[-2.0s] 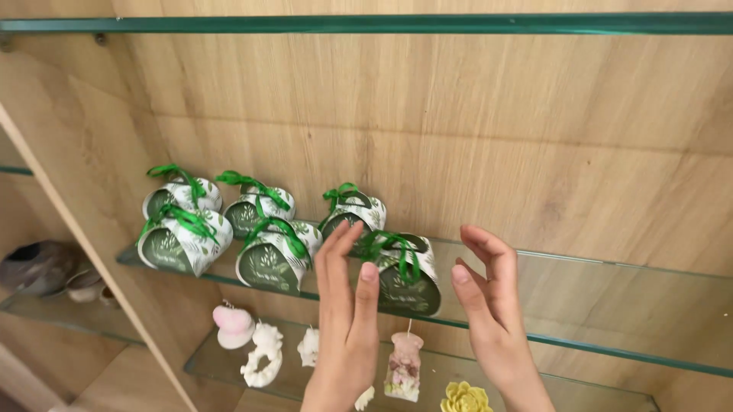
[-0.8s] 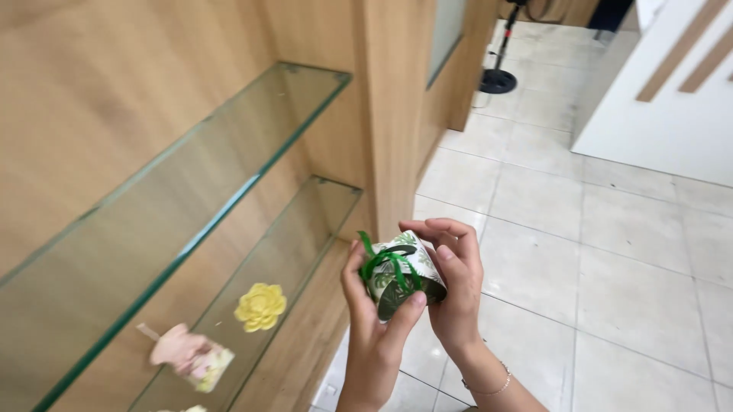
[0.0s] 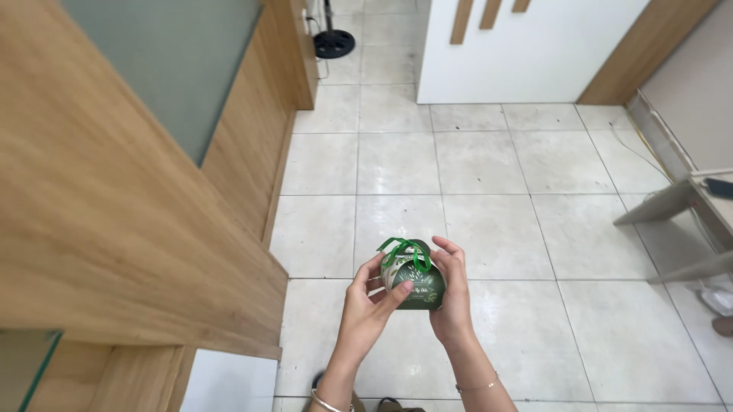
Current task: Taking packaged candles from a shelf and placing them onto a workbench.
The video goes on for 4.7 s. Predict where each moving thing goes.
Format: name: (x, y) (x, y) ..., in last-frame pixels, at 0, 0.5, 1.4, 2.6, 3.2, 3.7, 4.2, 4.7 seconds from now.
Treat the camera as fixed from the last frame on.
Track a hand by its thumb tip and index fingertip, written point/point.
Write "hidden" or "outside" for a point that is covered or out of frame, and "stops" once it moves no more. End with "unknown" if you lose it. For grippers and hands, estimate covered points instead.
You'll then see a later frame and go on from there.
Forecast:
green and white gift box with ribbon: (412, 278) (418, 160) (416, 19) outside outside outside outside outside
left hand: (410, 283)/(388, 254) (406, 152)/(391, 148) (412, 10)/(405, 23) outside outside outside outside outside
right hand: (444, 254)/(435, 239) (440, 146)/(440, 141) (426, 7)/(422, 9) outside outside outside outside outside

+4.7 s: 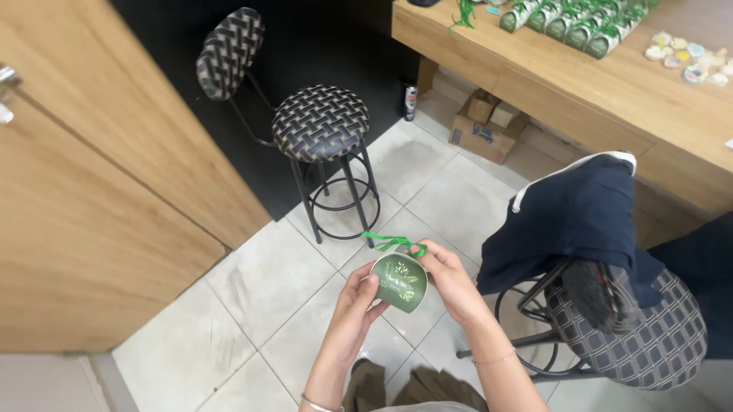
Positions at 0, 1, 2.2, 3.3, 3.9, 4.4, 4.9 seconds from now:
green and white gift box with ribbon: (399, 279) (492, 84) (579, 38) (569, 36) (554, 40) (554, 40) hidden
left hand: (371, 276)/(380, 265) (481, 56)/(510, 67) (547, 21)/(549, 34) (558, 26)/(559, 41) outside/(539, 2) (448, 18)/(443, 16) (376, 91)/(367, 93)
right hand: (416, 249)/(406, 256) (514, 43)/(509, 43) (592, 25)/(594, 19) (584, 24)/(584, 19) outside (466, 9)/(458, 2) (385, 75)/(373, 75)

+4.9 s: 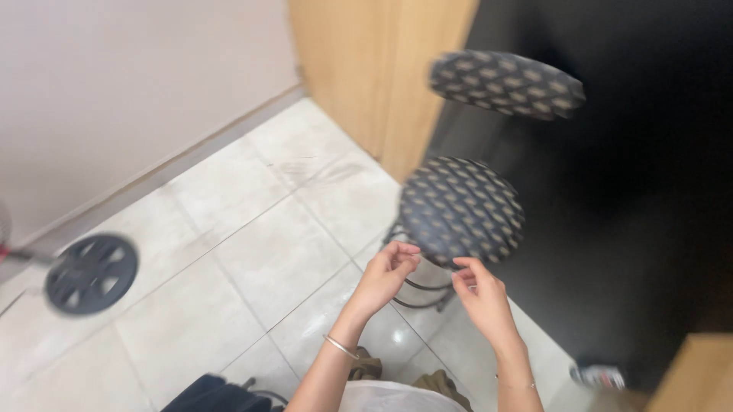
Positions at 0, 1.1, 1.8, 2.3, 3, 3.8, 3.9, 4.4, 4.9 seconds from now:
left hand: (413, 261)/(417, 251) outside outside outside outside unknown
right hand: (455, 276)/(456, 261) (12, 270)/(3, 265) outside outside outside unknown

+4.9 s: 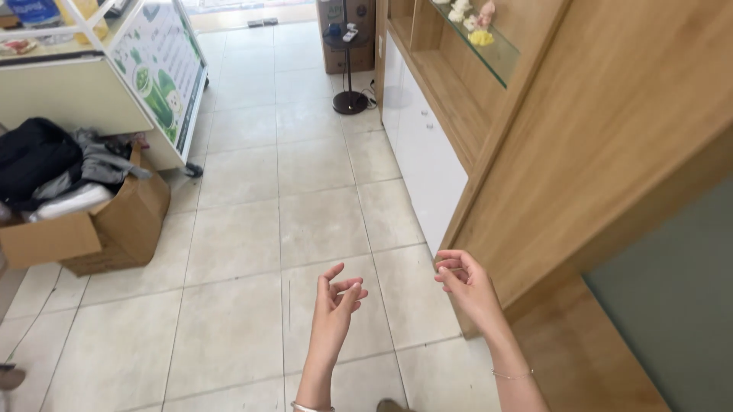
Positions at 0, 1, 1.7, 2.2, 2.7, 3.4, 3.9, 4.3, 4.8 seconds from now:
green and white gift box with ribbon: hidden outside outside outside outside (348, 12) (319, 82) (308, 116) (295, 168)
left hand: (354, 284)/(342, 266) (352, 63)/(355, 62) outside outside outside (341, 11)/(368, 18) (317, 74)/(342, 89) (297, 102)/(329, 115) (292, 137)/(308, 165)
right hand: (442, 268)/(438, 256) (392, 75)/(390, 75) outside outside outside (355, 11)/(364, 16) (326, 84)/(337, 89) (307, 129)/(312, 132) (284, 194)/(284, 193)

